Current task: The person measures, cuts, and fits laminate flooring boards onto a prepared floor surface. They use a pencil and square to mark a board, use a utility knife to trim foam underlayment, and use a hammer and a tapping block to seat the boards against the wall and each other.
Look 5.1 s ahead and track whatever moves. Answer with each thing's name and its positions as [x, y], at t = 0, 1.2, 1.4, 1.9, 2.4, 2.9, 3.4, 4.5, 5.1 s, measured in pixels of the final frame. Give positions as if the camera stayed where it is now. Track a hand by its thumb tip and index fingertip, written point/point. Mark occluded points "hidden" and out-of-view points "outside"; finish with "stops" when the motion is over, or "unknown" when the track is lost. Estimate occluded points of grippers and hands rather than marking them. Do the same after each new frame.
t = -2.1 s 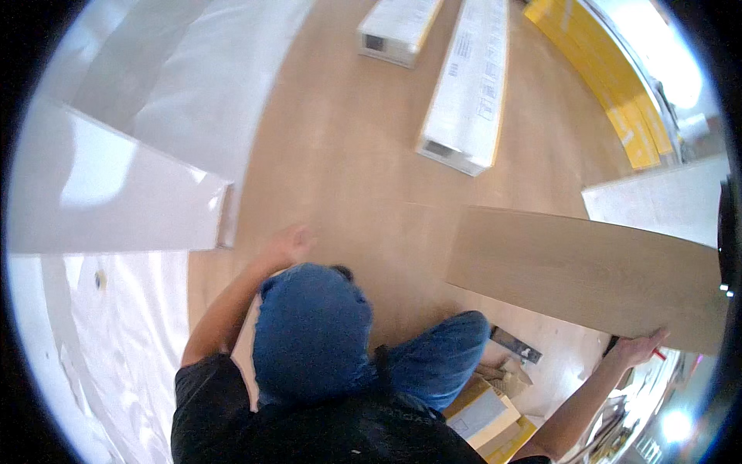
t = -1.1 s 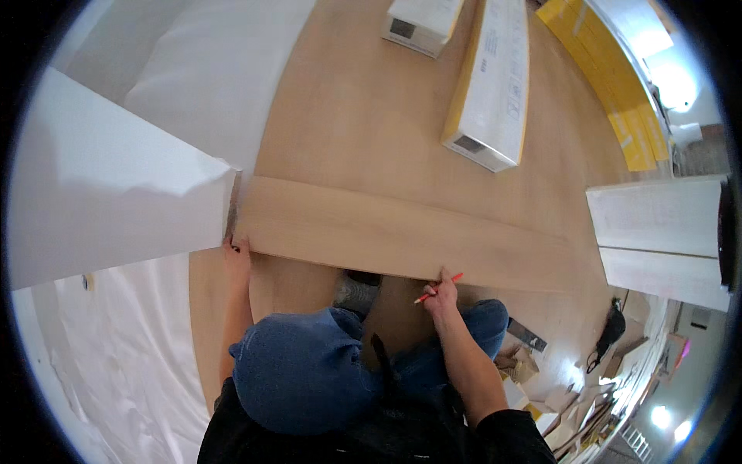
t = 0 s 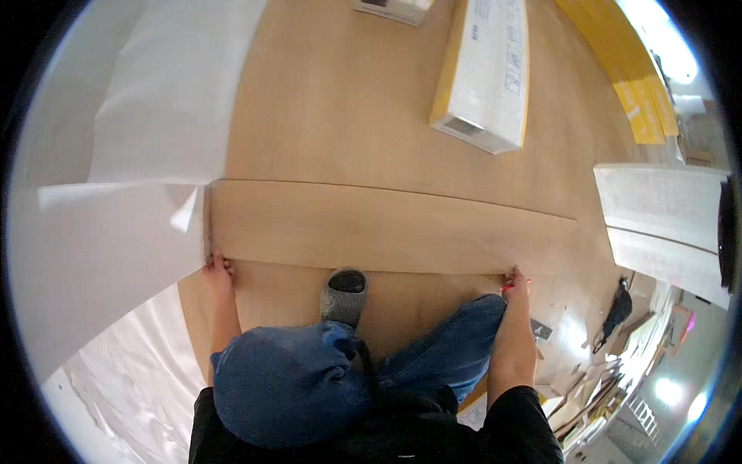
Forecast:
wood-look laminate board: [388, 230] [428, 228] [421, 225] [398, 224] [385, 224] [377, 229] [384, 234] [411, 235] [408, 237]
left hand: [217, 251]/[220, 259] [210, 254]/[214, 255] [206, 254]/[210, 255] [215, 251]/[214, 249] [224, 249]/[224, 250] [216, 258]/[218, 260] [217, 261]/[217, 261] [200, 271]/[201, 267] [199, 267]/[201, 264]
right hand: [515, 264]/[513, 267] [518, 261]/[512, 270] [518, 255]/[512, 263] [523, 258]/[518, 266] [531, 263]/[523, 269] [526, 266]/[518, 274] [528, 269]/[522, 276] [512, 265]/[508, 273] [511, 268]/[507, 274]

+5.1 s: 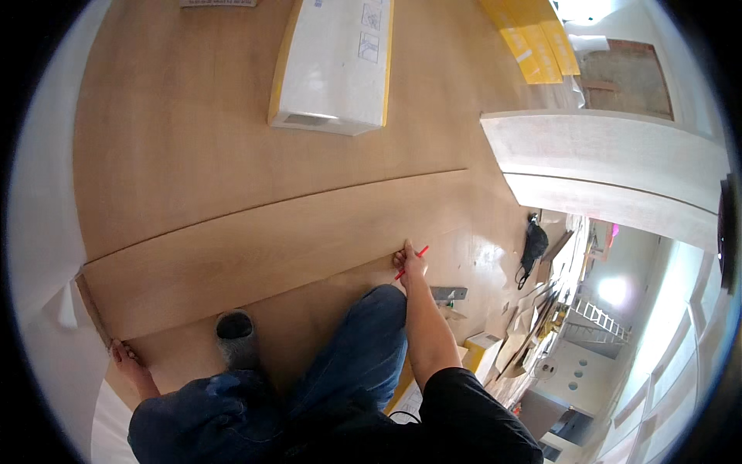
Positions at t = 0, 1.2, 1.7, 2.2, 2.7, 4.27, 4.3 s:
wood-look laminate board: [288, 244] [262, 249] [263, 250] [263, 251] [264, 250] [199, 269] [198, 269]
red pencil: [412, 262] [417, 261] [416, 262] [415, 262] [417, 263] [98, 244] [98, 244]
left hand: [116, 342]/[117, 337] [121, 337]/[121, 334] [121, 340]/[120, 336] [119, 341]/[118, 337] [120, 339]/[119, 336] [191, 284]/[182, 270] [191, 285]/[182, 270]
right hand: [407, 240]/[404, 248] [413, 239]/[411, 248] [413, 239]/[410, 247] [412, 239]/[409, 248] [413, 240]/[410, 249] [106, 239]/[111, 234] [105, 241]/[110, 236]

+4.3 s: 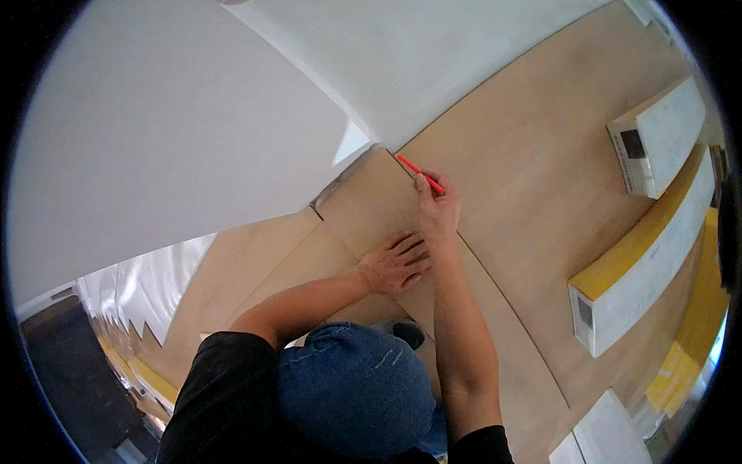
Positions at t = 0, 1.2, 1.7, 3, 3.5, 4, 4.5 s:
wood-look laminate board: [470, 302] [465, 296] [482, 311] [562, 376] [566, 395] stops
red pencil: [422, 174] [508, 377] [476, 377] [475, 386] stops
wood-look laminate board: hidden hidden hidden outside outside [364, 449] [377, 453]
left hand: [420, 276]/[428, 263] [416, 282]/[431, 259] [357, 205]/[345, 179] [363, 254]/[361, 237] [384, 199]/[381, 195] [440, 256]/[435, 251] [428, 316]/[430, 301]
right hand: [421, 176]/[422, 174] [521, 383]/[510, 380] [481, 377]/[477, 375] [548, 413]/[547, 407] [511, 437]/[511, 430] [345, 435]/[348, 453] [372, 446]/[378, 453]

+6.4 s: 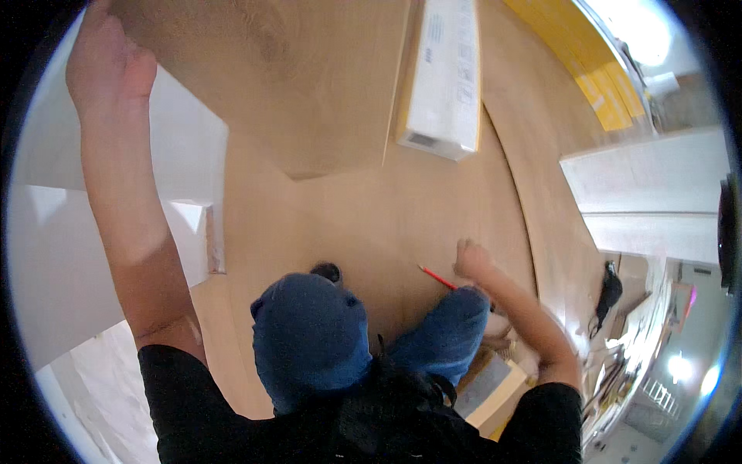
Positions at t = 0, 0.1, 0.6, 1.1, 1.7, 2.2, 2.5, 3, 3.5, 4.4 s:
red pencil: [437, 277] [428, 273] [413, 154] [542, 193] hidden hidden outside [202, 20] [213, 29] [208, 29]
wood-look laminate board: [284, 46] [226, 42] [139, 28] outside hidden outside [220, 47] [220, 77] [227, 84] [220, 86]
right hand: [457, 262]/[462, 247] [433, 272]/[439, 264] [431, 171]/[426, 159] [551, 192]/[551, 184] unknown

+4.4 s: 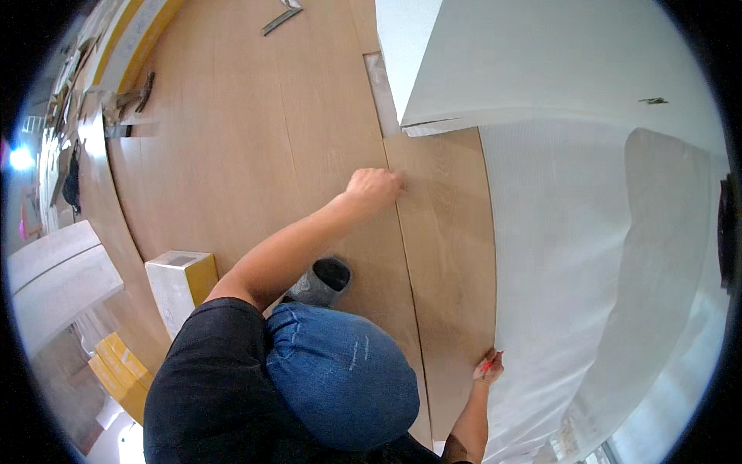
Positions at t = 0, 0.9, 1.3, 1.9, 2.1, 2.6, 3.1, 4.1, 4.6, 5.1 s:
red pencil: [490, 362] [490, 370] [491, 344] [504, 346] [498, 348] [478, 353] [490, 301] stops
wood-look laminate board: [452, 290] [451, 279] [476, 290] [484, 330] [477, 333] [463, 290] [456, 271] [462, 261] [463, 264] [460, 249]
left hand: [404, 194]/[397, 186] [492, 207]/[491, 200] [475, 167]/[483, 160] [451, 191]/[496, 176] [446, 192]/[491, 177] [438, 217]/[471, 198] [456, 242]/[488, 224] [462, 237]/[494, 217] [462, 241]/[497, 216] [457, 134]/[448, 112]
right hand: [493, 349]/[488, 356] [491, 358]/[488, 361] [491, 342]/[494, 343] [506, 339]/[504, 344] [501, 342]/[499, 346] [486, 341]/[495, 339] [484, 291]/[500, 289] [486, 288]/[501, 284] [486, 287]/[504, 284] [482, 288]/[508, 283]

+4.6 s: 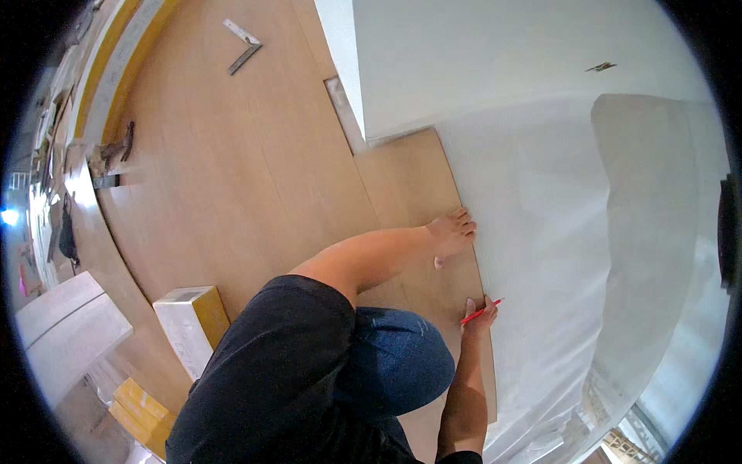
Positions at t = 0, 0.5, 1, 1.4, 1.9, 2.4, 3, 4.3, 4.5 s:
red pencil: [481, 311] [476, 311] [472, 311] [474, 298] [464, 299] [350, 229] [257, 176] stops
wood-look laminate board: [441, 284] [434, 273] [427, 272] [435, 262] [435, 262] [435, 262] hidden hidden hidden
green utility knife: hidden hidden hidden hidden [94, 179] [94, 179] [94, 179] [95, 168] [99, 164]
left hand: [436, 263]/[469, 233] [418, 157]/[406, 135] [367, 180]/[368, 153] [245, 295]/[243, 266] [256, 287]/[256, 263] [198, 210]/[200, 200] [145, 195]/[137, 198] [152, 200]/[142, 201] [154, 199]/[143, 200]
right hand: [469, 301]/[487, 296] [464, 304]/[490, 295] [460, 304]/[487, 296] [464, 292]/[488, 284] [460, 304]/[477, 288] [346, 247]/[348, 233] [237, 146]/[236, 134] [99, 164]/[102, 161] [102, 160]/[101, 158]

